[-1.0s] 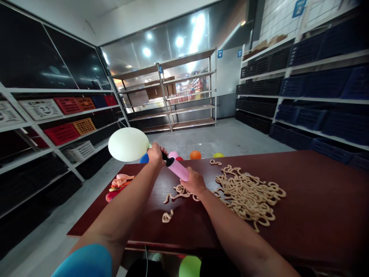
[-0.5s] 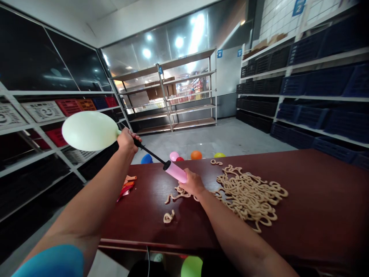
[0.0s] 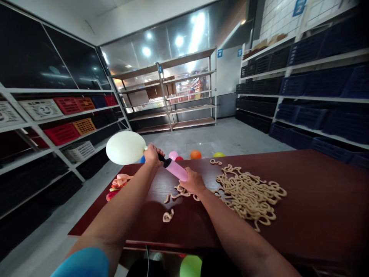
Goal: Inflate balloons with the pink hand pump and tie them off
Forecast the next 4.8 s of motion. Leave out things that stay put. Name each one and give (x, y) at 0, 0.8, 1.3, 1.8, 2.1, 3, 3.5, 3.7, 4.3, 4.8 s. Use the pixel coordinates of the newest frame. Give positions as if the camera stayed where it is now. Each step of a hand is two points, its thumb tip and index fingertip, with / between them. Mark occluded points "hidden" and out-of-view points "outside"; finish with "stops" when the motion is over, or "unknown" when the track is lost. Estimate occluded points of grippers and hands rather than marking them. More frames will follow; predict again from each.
white balloon: (126, 148) (128, 143) (89, 129) (128, 147) (106, 120) (112, 128) (118, 137) (128, 141) (93, 132) (123, 143)
left hand: (154, 143)/(153, 149) (155, 143)/(156, 149) (131, 126)/(129, 131) (154, 145)/(156, 151) (135, 133)/(136, 138) (142, 136)/(142, 142) (147, 141)/(148, 146) (155, 145)/(157, 151) (133, 130)/(133, 136) (152, 142)/(152, 148)

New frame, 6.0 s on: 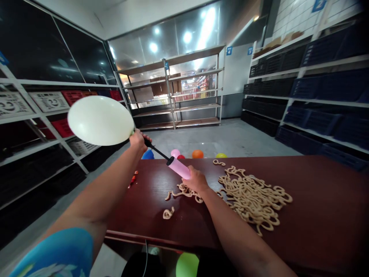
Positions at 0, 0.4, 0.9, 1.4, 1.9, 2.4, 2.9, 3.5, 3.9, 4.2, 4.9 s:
white balloon: (101, 121) (120, 134) (103, 122) (124, 140) (96, 120) (127, 145) (84, 127) (127, 144) (101, 132) (115, 142) (82, 121)
left hand: (140, 128)/(141, 133) (151, 136)/(151, 141) (143, 130)/(142, 135) (154, 141)/(154, 147) (138, 129)/(137, 134) (156, 144)/(156, 150) (133, 128)/(132, 133) (156, 145)/(156, 151) (139, 132)/(138, 138) (151, 140)/(151, 147) (135, 127)/(134, 132)

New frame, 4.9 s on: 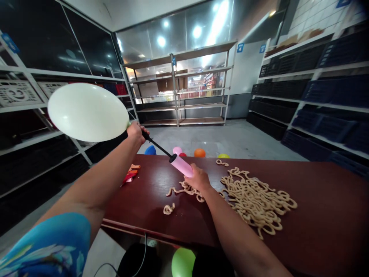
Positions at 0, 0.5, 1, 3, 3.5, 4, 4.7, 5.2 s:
white balloon: (88, 112) (135, 142) (85, 117) hidden (199, 146) (193, 146) (185, 147) (182, 149)
pink hand pump: (178, 162) (178, 166) (177, 163) (171, 176) stops
left hand: (140, 121)/(138, 126) (159, 142)/(159, 147) (138, 122)/(136, 127) unknown

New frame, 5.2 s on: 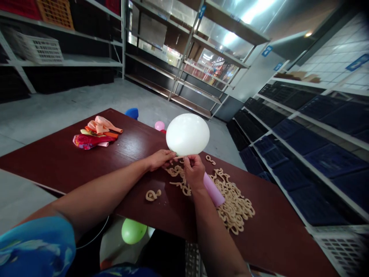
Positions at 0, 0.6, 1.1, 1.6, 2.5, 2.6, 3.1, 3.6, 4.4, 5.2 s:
white balloon: (187, 135) (180, 130) (184, 125) (201, 138) (176, 129) (178, 130) (174, 129) (178, 128) (170, 130) (172, 129)
tan rubber band: (179, 158) (165, 131) (168, 146) (168, 147) (168, 149) (169, 149) (173, 150) (171, 152) (175, 156) (173, 151)
left hand: (177, 153)/(176, 160) (168, 143)/(167, 150) (169, 146)/(167, 150) (170, 148)/(166, 151) (171, 148)/(169, 155) (171, 149)/(169, 156) (174, 149)/(170, 157) (173, 147)/(170, 153) (177, 153)/(172, 160) (171, 147)/(167, 156)
right hand: (186, 158)/(187, 159) (171, 125)/(172, 121) (171, 151)/(167, 149) unknown

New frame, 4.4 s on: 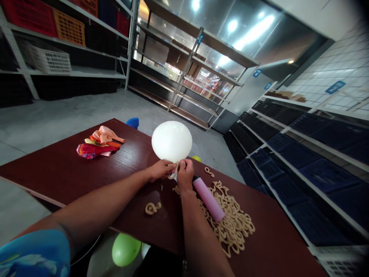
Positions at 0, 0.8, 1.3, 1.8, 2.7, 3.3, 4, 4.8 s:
white balloon: (172, 142) (174, 140) (169, 133) hidden hidden hidden hidden hidden
pink hand pump: (205, 195) (205, 195) (205, 195) (205, 195) (205, 195) (205, 195) (205, 195) (198, 186)
peach balloon: hidden hidden hidden hidden hidden (164, 158) (155, 149) (151, 149)
tan rubber band: (176, 167) (174, 162) (166, 150) hidden hidden hidden hidden hidden
left hand: (178, 164)/(173, 171) (172, 158)/(168, 167) (170, 152)/(168, 159) unknown
right hand: (183, 161)/(182, 163) (181, 161)/(179, 162) (174, 162)/(174, 159) (172, 163)/(172, 159) (170, 163)/(171, 157) (173, 160)/(171, 160) (179, 159)/(177, 157) (201, 199)/(207, 188)

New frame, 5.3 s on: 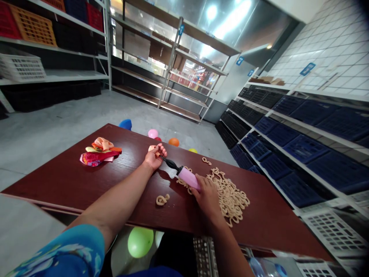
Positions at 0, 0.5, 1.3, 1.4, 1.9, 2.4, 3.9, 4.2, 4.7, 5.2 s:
pink hand pump: (185, 175) (178, 168) (174, 164) (174, 164) (181, 158) (180, 161) (184, 158) (185, 156) (183, 159) (185, 156)
peach balloon: (152, 148) (150, 148) (145, 150) (145, 149) (138, 106) (141, 114) (143, 94) (139, 72) (158, 123) (144, 79)
left hand: (159, 147)/(160, 144) (158, 145)/(157, 145) (146, 140)/(153, 148) (148, 139)/(153, 149) (153, 106)/(152, 117) (158, 114)/(157, 126) (162, 98)/(156, 114) (161, 84)/(157, 99) (175, 124)/(173, 136) (169, 95)/(164, 106)
right hand: (194, 187)/(195, 175) (184, 178)/(186, 166) (178, 175)/(184, 164) (179, 175)/(184, 167) (181, 171)/(187, 165) (178, 172)/(185, 166) (183, 170)/(187, 163) (183, 169)/(187, 161) (182, 170)/(186, 165) (184, 168)/(188, 162)

